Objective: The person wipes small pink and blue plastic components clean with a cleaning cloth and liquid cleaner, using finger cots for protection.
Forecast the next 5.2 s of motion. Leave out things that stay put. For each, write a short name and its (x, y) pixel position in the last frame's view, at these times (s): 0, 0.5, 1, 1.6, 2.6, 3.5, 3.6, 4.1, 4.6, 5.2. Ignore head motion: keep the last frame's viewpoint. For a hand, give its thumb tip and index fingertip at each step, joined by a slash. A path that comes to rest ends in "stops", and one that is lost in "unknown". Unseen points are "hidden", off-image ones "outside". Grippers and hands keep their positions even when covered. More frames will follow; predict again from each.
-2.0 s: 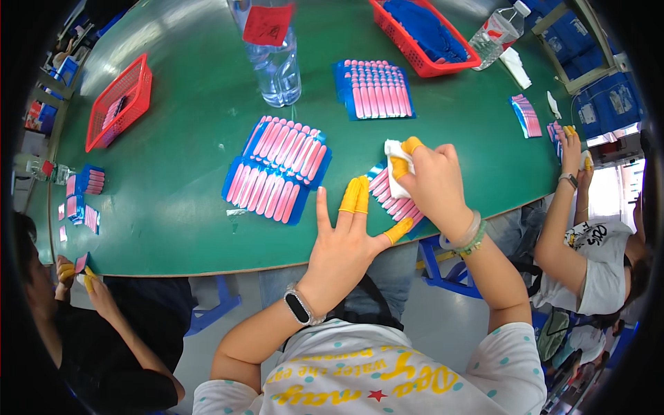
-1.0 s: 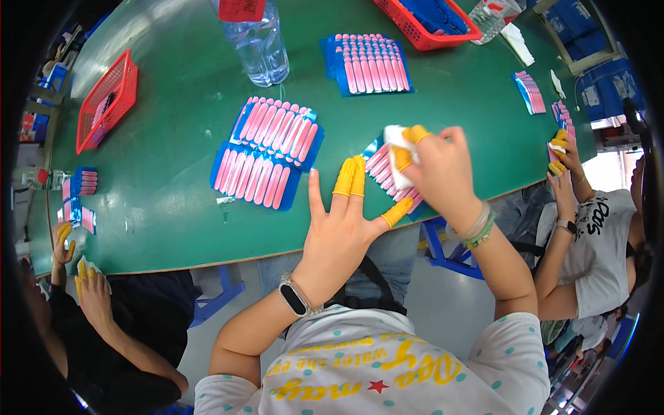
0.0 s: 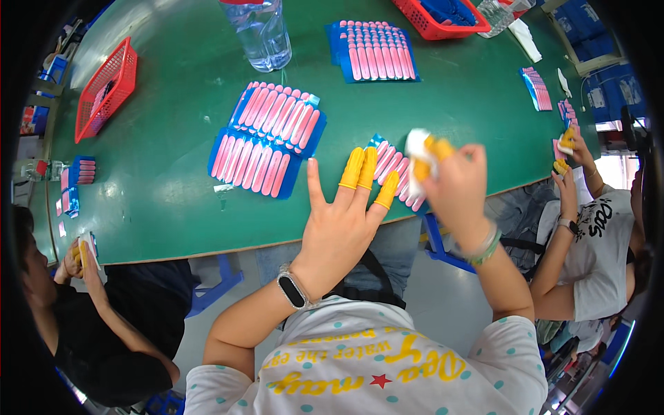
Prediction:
white cleaning cloth: (417, 158) (418, 192) (418, 213) (441, 151) (410, 141) (403, 127) (378, 151) (426, 133) (425, 166) (410, 204)
blue sheet of pink plastic pieces: (397, 172) (400, 168) (401, 168) (264, 151) (253, 163) stops
blue sheet of pink plastic pieces: (382, 63) (382, 63) (382, 63) (382, 63) (402, 165) (402, 164) (393, 163) (407, 165) (401, 159) (405, 158)
left hand: (372, 218)/(391, 178) (373, 212)/(405, 185) (377, 218)/(404, 182) (310, 174)/(294, 123) (398, 231)/(415, 195) (388, 217)/(388, 208) (386, 216)/(390, 206) (382, 213)/(403, 186) (375, 213)/(392, 169) (375, 213)/(400, 176)
right hand: (423, 168)/(430, 153) (424, 194)/(434, 181) (419, 218)/(429, 202) (443, 145)/(445, 134) (423, 143)/(422, 115) (404, 144)/(408, 124) (396, 162)/(397, 144) (426, 143)/(434, 132) (429, 173)/(438, 159) (411, 215)/(418, 193)

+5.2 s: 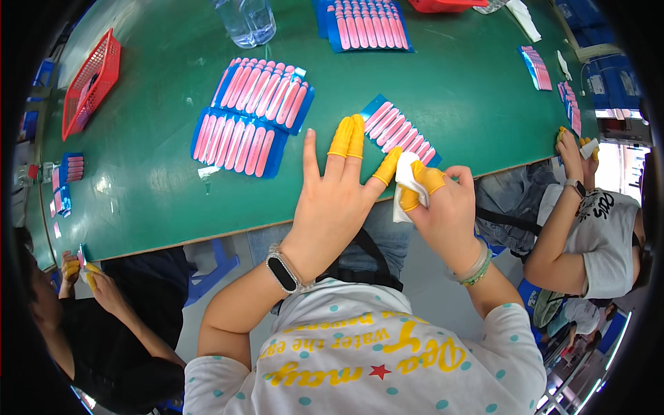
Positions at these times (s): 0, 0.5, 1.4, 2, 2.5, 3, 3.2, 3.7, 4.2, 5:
white cleaning cloth: (406, 182) (430, 131) (394, 113) (359, 124) (357, 123) (407, 106) (384, 114) (401, 117) (423, 122) (436, 135)
blue sheet of pink plastic pieces: (399, 133) (248, 134) (235, 143) stops
blue sheet of pink plastic pieces: (372, 33) (372, 33) (382, 142) (368, 141) (371, 139) (389, 137) (377, 137) (383, 137) (386, 136) (389, 134)
left hand: (369, 192)/(394, 152) (280, 143)/(256, 97) (379, 210)/(389, 171) (367, 195)/(387, 169) (367, 195)/(386, 171) (364, 194)/(392, 169) (362, 193)/(393, 168) (360, 193)/(393, 162) (358, 194)/(372, 136) (363, 195)/(394, 151)
right hand: (407, 194)/(414, 170) (433, 130)/(442, 117) (405, 114)/(401, 85) (368, 135)/(371, 115) (376, 131)/(381, 114) (404, 118)/(409, 100) (396, 127)/(401, 111) (402, 131)/(409, 114) (420, 138)/(429, 119) (431, 154)/(440, 144)

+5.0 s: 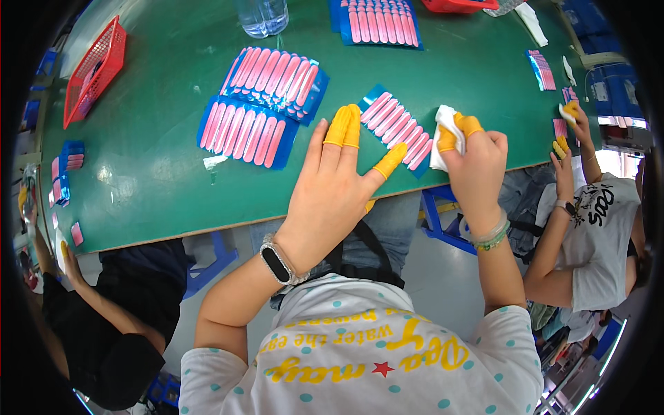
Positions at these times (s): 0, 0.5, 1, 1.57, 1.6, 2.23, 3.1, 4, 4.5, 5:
white cleaning cloth: (444, 133) (455, 135) (456, 126) (459, 129) (455, 128) (400, 100) (386, 119) (416, 137) (441, 135) (453, 139)
blue sheet of pink plastic pieces: (398, 130) (386, 134) (244, 134) stops
blue sheet of pink plastic pieces: (384, 28) (384, 28) (384, 28) (411, 117) (413, 124) (402, 137) (396, 140) (397, 125) (407, 129) (403, 135)
left hand: (371, 190)/(403, 148) (379, 204)/(382, 144) (392, 161)/(384, 100) (408, 176)/(394, 123) (406, 185)/(396, 131) (391, 195)/(407, 172) (388, 189)/(414, 165) (377, 194)/(391, 145) (377, 189)/(404, 152) (393, 201)/(392, 148)
right hand: (438, 152)/(448, 142) (455, 137)/(465, 119) (456, 128)/(465, 115) (463, 128)/(473, 115) (459, 126)/(467, 111) (399, 119)/(407, 105) (396, 130)/(405, 114) (420, 141)/(430, 129) (438, 145)/(448, 134) (452, 145)/(462, 127)

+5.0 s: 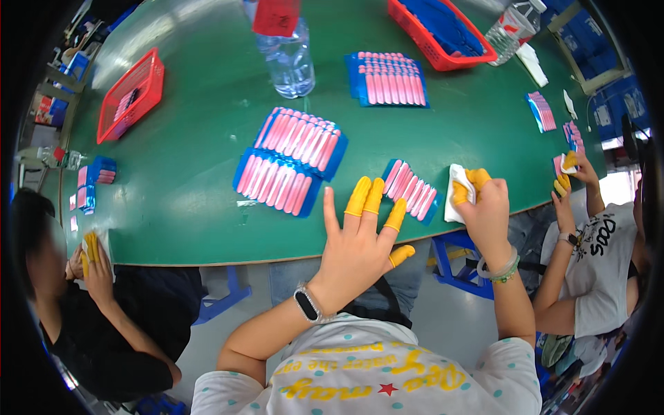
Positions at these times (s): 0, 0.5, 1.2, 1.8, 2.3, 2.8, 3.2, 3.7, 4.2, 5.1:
white cleaning cloth: (456, 190) (463, 171) (433, 165) (382, 180) (396, 180) (432, 168) (432, 193) (449, 193) (450, 186) (443, 173)
blue sheet of pink plastic pieces: (410, 190) (274, 183) (274, 183) (274, 183) (274, 183) (274, 183) (274, 183) (274, 183) hidden hidden
blue sheet of pink plastic pieces: (395, 90) (395, 90) (414, 195) (400, 179) (403, 201) (413, 194) (407, 185) (383, 185) (273, 183) (273, 183)
blue sheet of pink plastic pieces: hidden hidden (395, 91) (395, 91) (395, 91) (395, 91) (395, 91) (395, 91) (395, 91) (416, 192)
left hand: (401, 248)/(401, 201) (381, 192)/(364, 146) (402, 252)/(402, 199) (385, 239)/(410, 217) (387, 244)/(408, 225) (391, 250)/(414, 206) (389, 249)/(400, 197) (383, 243)/(358, 193) (395, 191)/(377, 140) (406, 254)/(412, 208)
right hand: (456, 196)/(464, 179) (458, 169)/(464, 157) (441, 166)/(445, 146) (397, 189)/(405, 179) (405, 191)/(414, 182) (435, 177)/(444, 168) (435, 208)/(444, 196) (450, 195)/(460, 183) (449, 186)/(460, 176) (445, 173)/(451, 155)

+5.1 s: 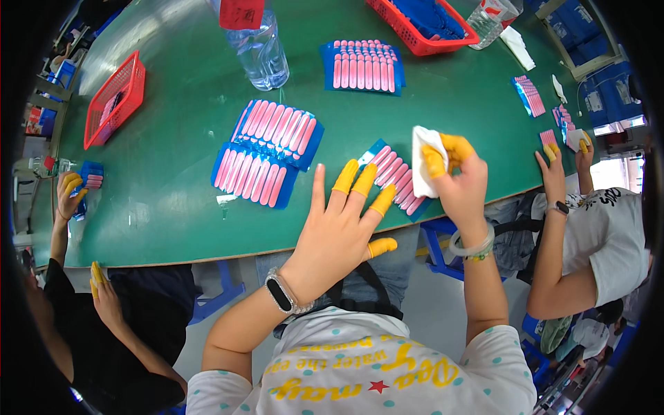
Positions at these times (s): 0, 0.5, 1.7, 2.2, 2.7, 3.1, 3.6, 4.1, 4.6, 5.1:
white cleaning cloth: (424, 160) (395, 141) (428, 167) (432, 176) (429, 195) (415, 221) (433, 170) (443, 176) (415, 157) (395, 145)
blue sheet of pink plastic pieces: (395, 179) (395, 179) (396, 172) (395, 173) (398, 173) (398, 171) (261, 170) (253, 178) stops
blue sheet of pink plastic pieces: (364, 74) (364, 74) (364, 74) (364, 74) (364, 74) (364, 74) (364, 74) (367, 78) (395, 177) (403, 178)
left hand: (389, 244)/(393, 197) (379, 243)/(398, 214) (373, 233)/(386, 186) (376, 228)/(398, 194) (375, 229)/(398, 193) (378, 231)/(397, 190) (298, 186)/(280, 143) (401, 147)/(379, 104) (384, 241)/(400, 204) (375, 226)/(398, 201)
right hand: (426, 159)/(432, 141) (396, 158)/(402, 147) (428, 172)/(436, 163) (429, 189)/(442, 187) (429, 206)/(438, 197) (414, 226)/(425, 214) (432, 166)/(439, 162) (444, 170)/(454, 166) (420, 151)/(422, 138) (395, 147)/(402, 135)

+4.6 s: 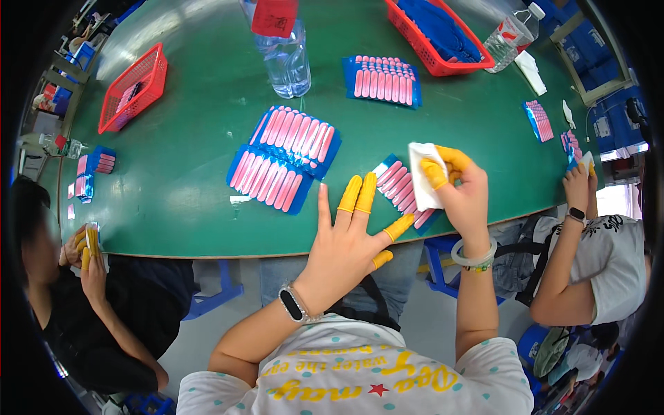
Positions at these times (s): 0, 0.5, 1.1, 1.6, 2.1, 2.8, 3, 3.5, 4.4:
white cleaning cloth: (425, 173) (406, 160) (405, 164) (396, 180) (436, 176) (448, 185) (430, 216) (431, 224) (444, 182)
blue sheet of pink plastic pieces: (405, 191) (411, 192) (403, 192) (400, 189) (411, 186) (411, 185) (411, 183) (403, 191) (266, 183)
left hand: (389, 254)/(408, 218) (381, 239)/(406, 215) (386, 240)/(399, 221) (385, 239)/(397, 222) (385, 238)/(400, 196) (385, 239)/(412, 203) (384, 239)/(414, 205) (386, 250)/(394, 202) (409, 157)/(385, 116)
right hand: (431, 167)/(433, 155) (406, 162)/(414, 150) (406, 181)/(416, 173) (416, 185)/(425, 179) (431, 186)/(441, 181) (443, 200)/(455, 191) (435, 218)/(444, 203) (430, 229)/(440, 213) (450, 176)/(458, 168)

